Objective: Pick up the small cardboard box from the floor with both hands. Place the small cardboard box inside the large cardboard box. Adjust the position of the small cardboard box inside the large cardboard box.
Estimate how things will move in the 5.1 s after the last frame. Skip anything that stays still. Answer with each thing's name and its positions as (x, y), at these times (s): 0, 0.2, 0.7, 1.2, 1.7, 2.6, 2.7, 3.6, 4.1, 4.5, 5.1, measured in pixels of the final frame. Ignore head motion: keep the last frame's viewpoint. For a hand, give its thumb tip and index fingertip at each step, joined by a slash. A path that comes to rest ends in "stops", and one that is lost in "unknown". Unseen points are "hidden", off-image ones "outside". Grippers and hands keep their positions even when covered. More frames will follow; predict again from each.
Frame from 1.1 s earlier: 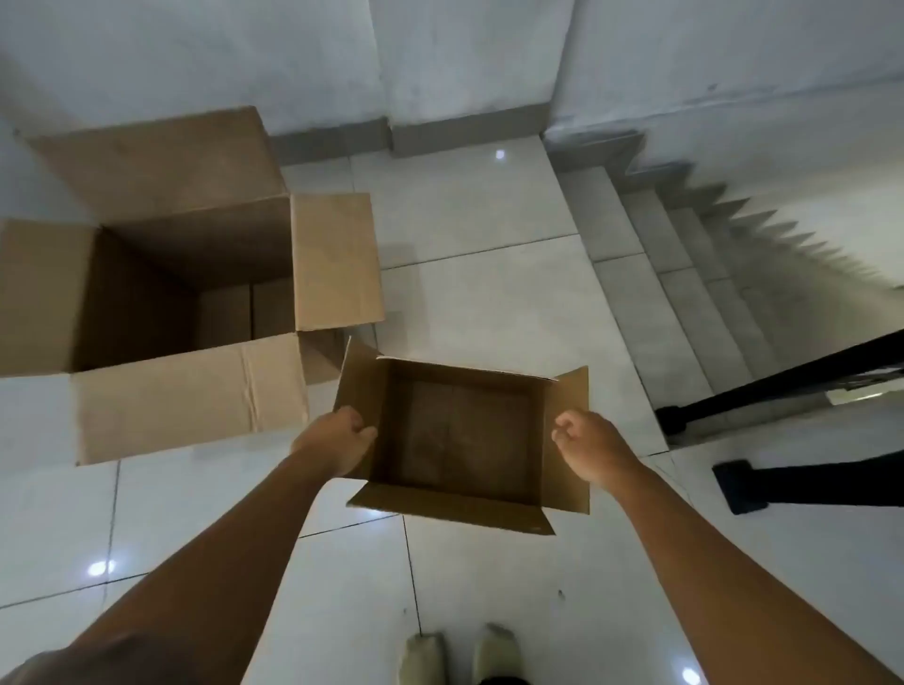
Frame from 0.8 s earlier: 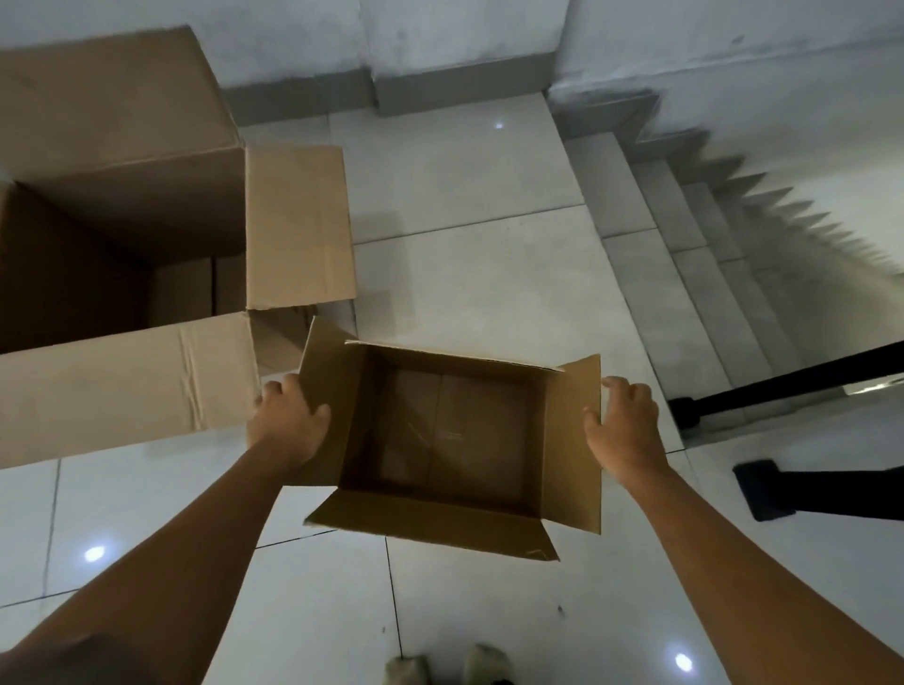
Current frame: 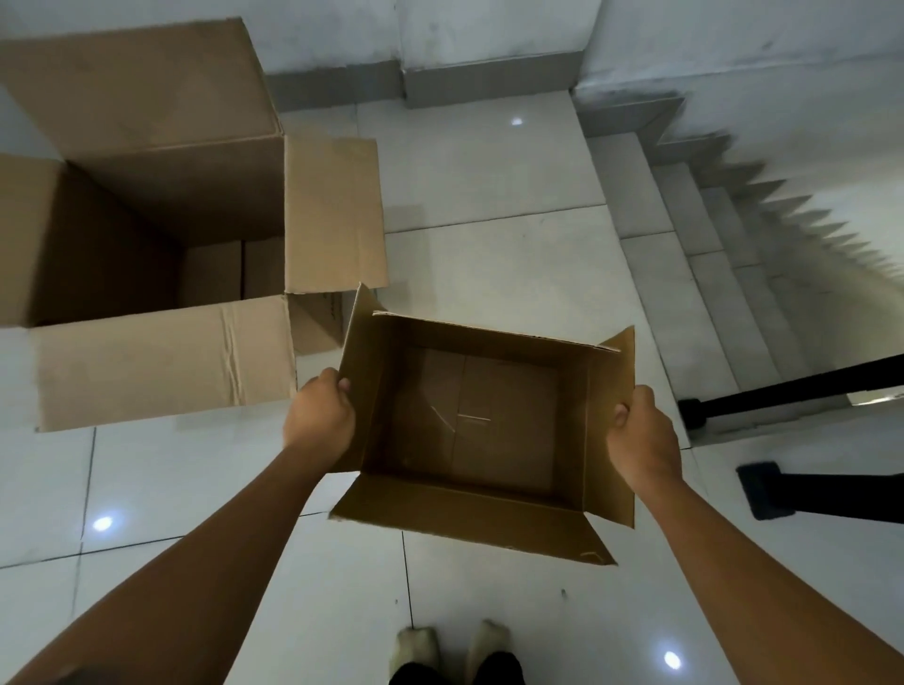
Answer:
small cardboard box: (477, 421) (488, 392) (378, 189) outside outside (153, 239) (156, 243) (132, 252) (109, 217) (110, 180) (94, 157)
large cardboard box: (169, 233) (169, 233) (169, 233) (169, 233) (169, 233) (169, 233) (169, 233) (218, 248) (202, 208) (187, 176) (179, 169)
left hand: (340, 374)/(339, 384) (308, 330)/(313, 351) outside outside outside (3, 233)/(13, 243) (17, 240)/(23, 244) (63, 325)/(42, 304) (59, 287)/(40, 276) (69, 258)/(29, 242) (4, 215)/outside
right hand: (622, 406)/(626, 403) (671, 359)/(672, 363) (751, 60)/(730, 112) outside (187, 40)/(211, 58) (271, 202)/(281, 205) (270, 206)/(282, 203) (221, 311)/(285, 255) (215, 271)/(272, 223) (195, 231)/(249, 186) (223, 181)/(245, 154)

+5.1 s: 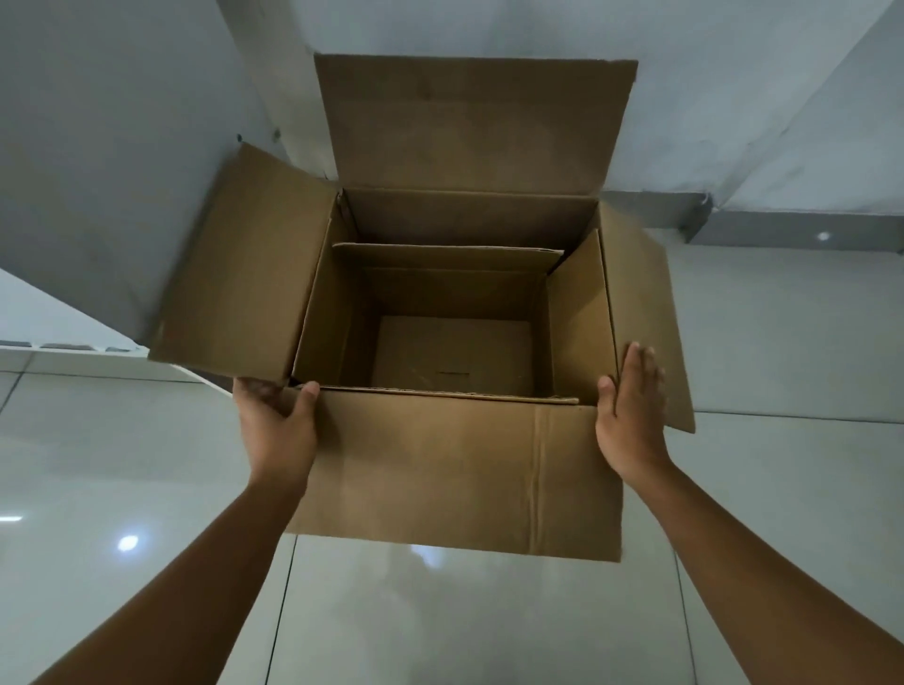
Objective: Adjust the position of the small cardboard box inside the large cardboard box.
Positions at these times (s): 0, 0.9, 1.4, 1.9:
small cardboard box: (452, 325) (383, 223) (374, 198) (377, 198)
large cardboard box: (460, 299) (388, 207) (378, 180) (380, 179)
left hand: (313, 383)/(273, 368) (338, 295)/(286, 254) (327, 266)/(281, 227) (330, 259)/(287, 224)
right hand: (604, 377)/(637, 341) (517, 267)/(543, 247) (499, 237)/(521, 221) (500, 236)/(527, 212)

